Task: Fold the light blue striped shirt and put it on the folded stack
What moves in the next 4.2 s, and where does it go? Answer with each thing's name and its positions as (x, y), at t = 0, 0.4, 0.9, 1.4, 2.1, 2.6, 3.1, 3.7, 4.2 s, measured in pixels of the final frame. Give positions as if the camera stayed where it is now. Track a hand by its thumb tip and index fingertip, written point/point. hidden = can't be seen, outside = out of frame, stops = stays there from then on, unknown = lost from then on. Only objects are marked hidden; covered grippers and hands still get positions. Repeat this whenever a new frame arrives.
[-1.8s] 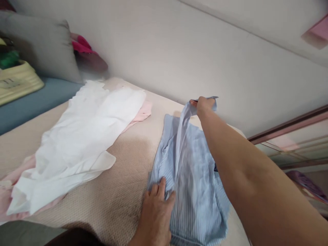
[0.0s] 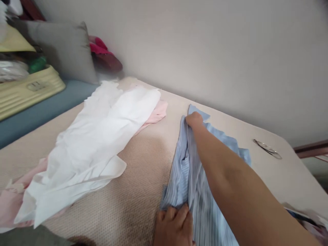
light blue striped shirt: (201, 174) (212, 187) (232, 205) (240, 203) (234, 203) (246, 215) (243, 210) (236, 201) (225, 194)
left hand: (188, 233)/(191, 212) (184, 228)/(188, 212) (162, 190)/(164, 193) (175, 168)/(167, 171) (172, 169)/(168, 171) (167, 241)/(166, 245) (165, 243)/outside (180, 171)/(180, 167) (184, 141)/(185, 139)
right hand: (188, 116)/(191, 116) (192, 122)/(192, 122) outside outside/(176, 231) outside/(161, 227) outside/(174, 241) outside/(173, 233) outside/(173, 242) outside/(168, 228)

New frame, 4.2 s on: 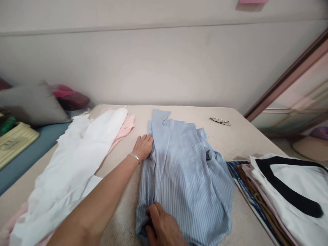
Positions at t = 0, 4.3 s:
light blue striped shirt: (183, 171) (178, 165)
right hand: (155, 230)/(149, 218) (206, 216)/(203, 217)

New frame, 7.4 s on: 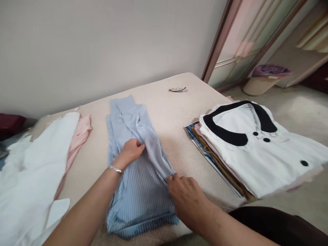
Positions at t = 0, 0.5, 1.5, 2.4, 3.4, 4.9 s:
light blue striped shirt: (138, 164) (139, 164) (139, 160) (133, 159) (134, 160) (139, 147)
left hand: (143, 146)/(141, 150) (133, 145)/(132, 148) (146, 157)/(153, 150) (137, 174)/(144, 167) (102, 217)/(109, 217) (147, 155)/(143, 141)
right hand: (176, 196)/(172, 187) (180, 202)/(174, 198) (180, 173)/(184, 173) (182, 199)/(183, 195) (166, 187)/(172, 190) (133, 102)/(134, 101)

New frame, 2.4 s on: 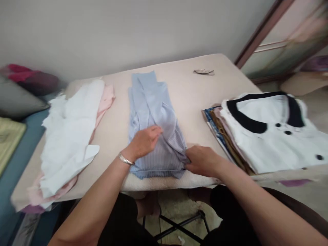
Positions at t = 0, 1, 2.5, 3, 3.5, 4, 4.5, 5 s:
left hand: (156, 135)/(162, 133) (126, 159)/(131, 160) (164, 126)/(161, 114) (164, 125)/(162, 114) (163, 124)/(163, 114) (159, 123)/(162, 116) (163, 134)/(163, 135) (168, 136)/(170, 134)
right hand: (189, 161)/(191, 159) (177, 151)/(182, 155) (155, 78)/(156, 77) (156, 86)/(156, 84) (181, 152)/(184, 150) (180, 148)/(184, 142) (178, 134)/(178, 138) (172, 142)/(170, 143)

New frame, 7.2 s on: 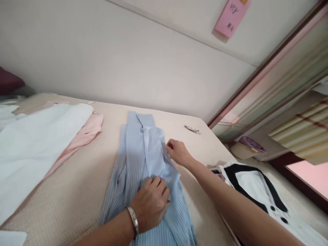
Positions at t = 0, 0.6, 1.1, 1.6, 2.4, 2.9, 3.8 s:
left hand: (170, 202)/(166, 197) (170, 202)/(167, 192) (170, 202)/(166, 193) (165, 198)/(165, 192) (165, 197)/(166, 191) (166, 198)/(166, 190) (162, 194)/(164, 190)
right hand: (168, 147)/(168, 149) (149, 116)/(151, 116) (160, 141)/(162, 142) (171, 163)/(172, 169) (174, 167)/(170, 164) (160, 133)/(158, 130) (165, 137)/(166, 133)

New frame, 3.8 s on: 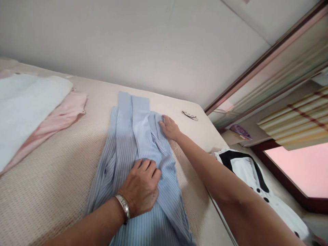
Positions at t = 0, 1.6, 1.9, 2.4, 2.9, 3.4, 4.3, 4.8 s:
light blue striped shirt: (139, 167) (139, 159) (138, 159) (138, 159) (136, 159) (136, 159) (137, 161) (139, 161)
left hand: (156, 183)/(158, 179) (157, 175)/(154, 158) stops

